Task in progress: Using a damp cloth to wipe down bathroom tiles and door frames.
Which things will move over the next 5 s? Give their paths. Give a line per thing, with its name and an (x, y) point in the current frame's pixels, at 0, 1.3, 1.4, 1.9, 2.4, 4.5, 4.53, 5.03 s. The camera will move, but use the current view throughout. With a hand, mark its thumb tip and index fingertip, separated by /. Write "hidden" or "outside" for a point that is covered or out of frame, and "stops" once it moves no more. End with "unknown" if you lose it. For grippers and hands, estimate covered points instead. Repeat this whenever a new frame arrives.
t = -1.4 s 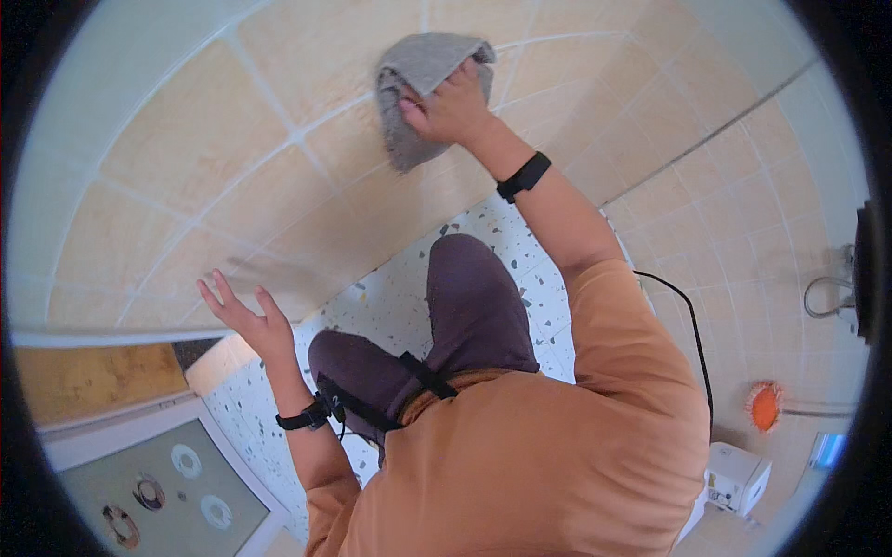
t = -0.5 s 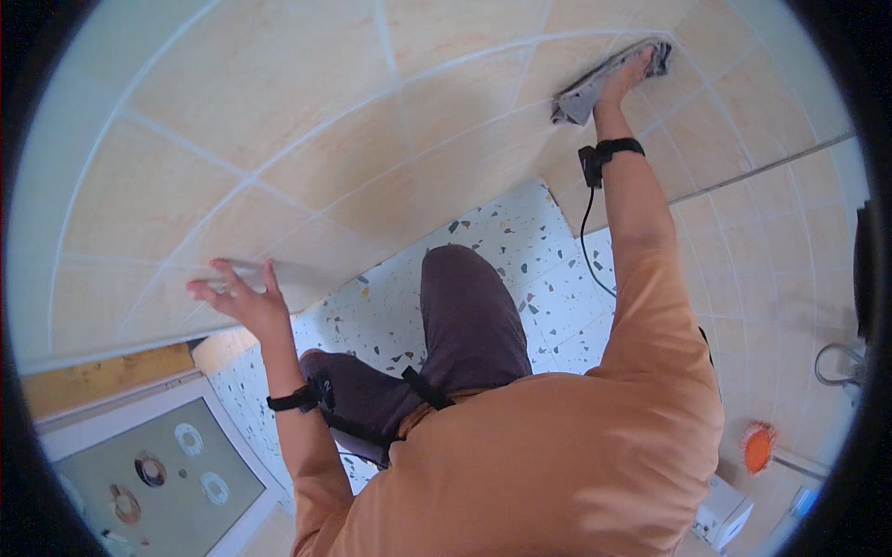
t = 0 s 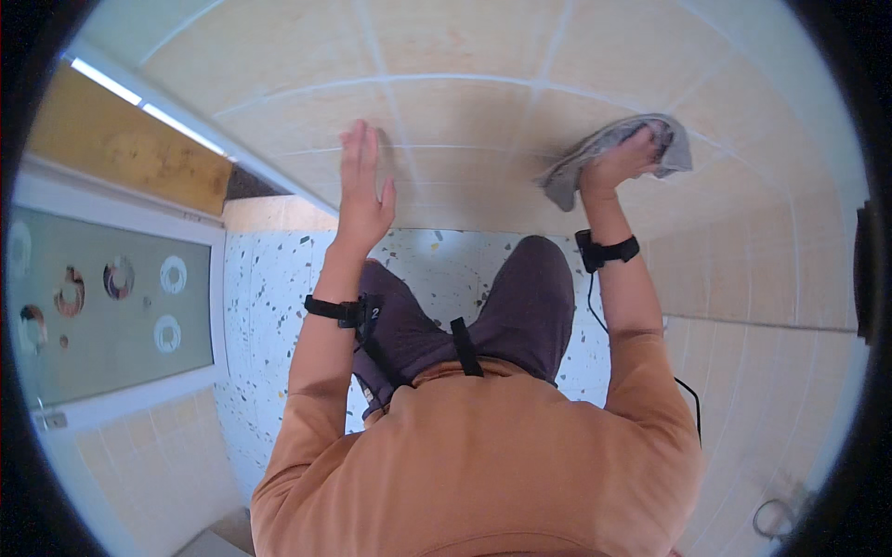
gray cloth: (617, 150) (587, 154) (644, 166) (720, 210) (672, 210) (725, 223) (729, 227) (708, 233)
left hand: (386, 178)/(366, 129) (362, 205)/(345, 161) (390, 187)/(380, 141) (419, 168)/(417, 124) (437, 172)/(440, 126) (406, 182)/(386, 122) stops
right hand: (617, 131)/(650, 126) (569, 179)/(573, 164) (622, 176)/(631, 158) (721, 199)/(745, 194) (696, 200)/(713, 199) (724, 220)/(743, 209) (731, 222)/(750, 215) (721, 211)/(727, 207)

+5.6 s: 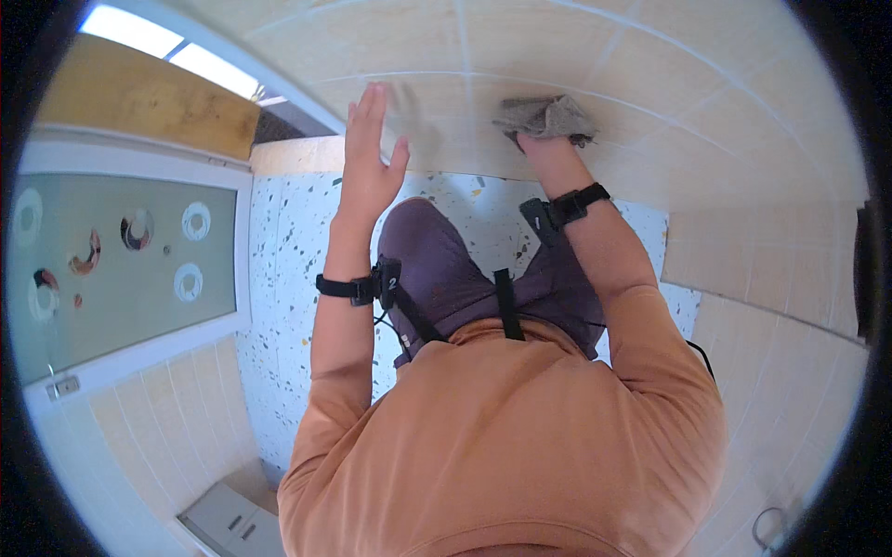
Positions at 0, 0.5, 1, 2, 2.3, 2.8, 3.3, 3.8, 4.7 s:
gray cloth: (545, 118) (394, 108) (417, 123) (747, 212) (767, 232) (695, 204) (591, 165) (415, 140) (540, 168)
left hand: (401, 139)/(384, 87) (299, 259)/(264, 236) (310, 240)/(275, 209) (473, 122)/(390, 55) (474, 127)/(396, 57) (491, 121)/(440, 45) (351, 184)/(313, 142) (299, 305)/(261, 280) (350, 212)/(323, 165)
right hand: (513, 85)/(519, 78) (363, 122)/(369, 122) (395, 133)/(398, 119) (734, 203)/(736, 202) (751, 219)/(759, 226) (673, 197)/(687, 204) (567, 166)/(588, 175) (386, 163)/(403, 159) (520, 164)/(525, 162)

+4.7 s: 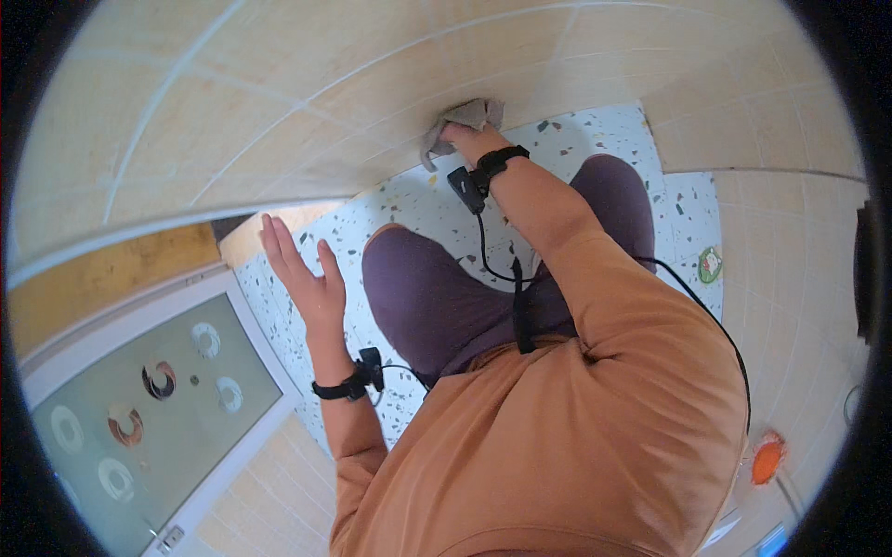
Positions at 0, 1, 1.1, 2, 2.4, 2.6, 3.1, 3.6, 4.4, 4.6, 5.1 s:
gray cloth: (461, 123) (655, 93) (647, 97) (462, 139) hidden hidden hidden (588, 117) (714, 97) (766, 101) hidden
left hand: (318, 243)/(275, 217) (376, 93)/(342, 63) (380, 92)/(344, 62) (297, 242)/(259, 231) (328, 321)/(294, 309) (320, 323)/(286, 311) (341, 242)/(314, 215) (342, 149)/(348, 114) (347, 134)/(352, 111) (348, 143)/(345, 123) (595, 244)/(584, 234)
right hand: (442, 128)/(447, 125) (634, 92)/(656, 100) (625, 90)/(647, 98) (455, 168)/(475, 151) unknown

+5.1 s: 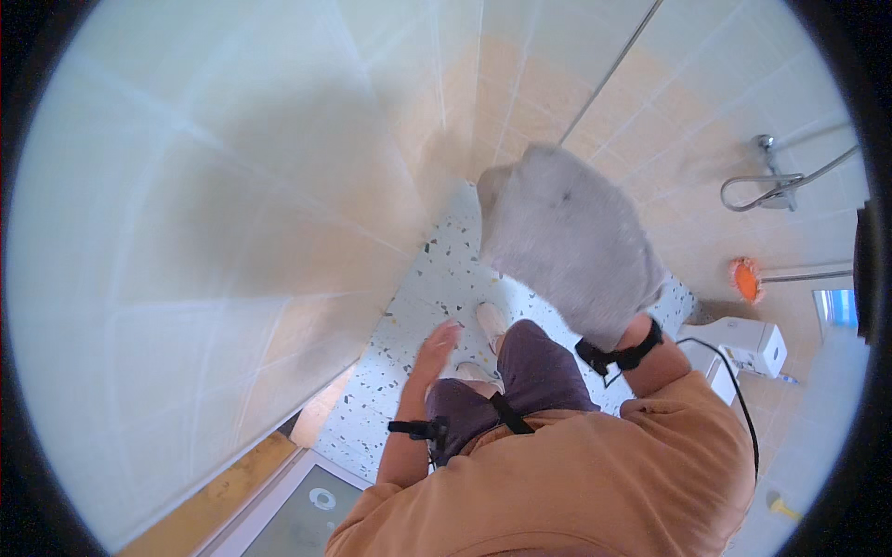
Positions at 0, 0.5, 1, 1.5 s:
gray cloth: (569, 240) (553, 375) (527, 303) (633, 149)
left hand: (454, 333)/(456, 324) (474, 376)/(480, 340) (512, 335)/(508, 297) (572, 125)/(581, 89)
right hand: (549, 266)/(543, 221) (578, 392)/(527, 392) (557, 266)/(543, 242) (668, 129)/(664, 101)

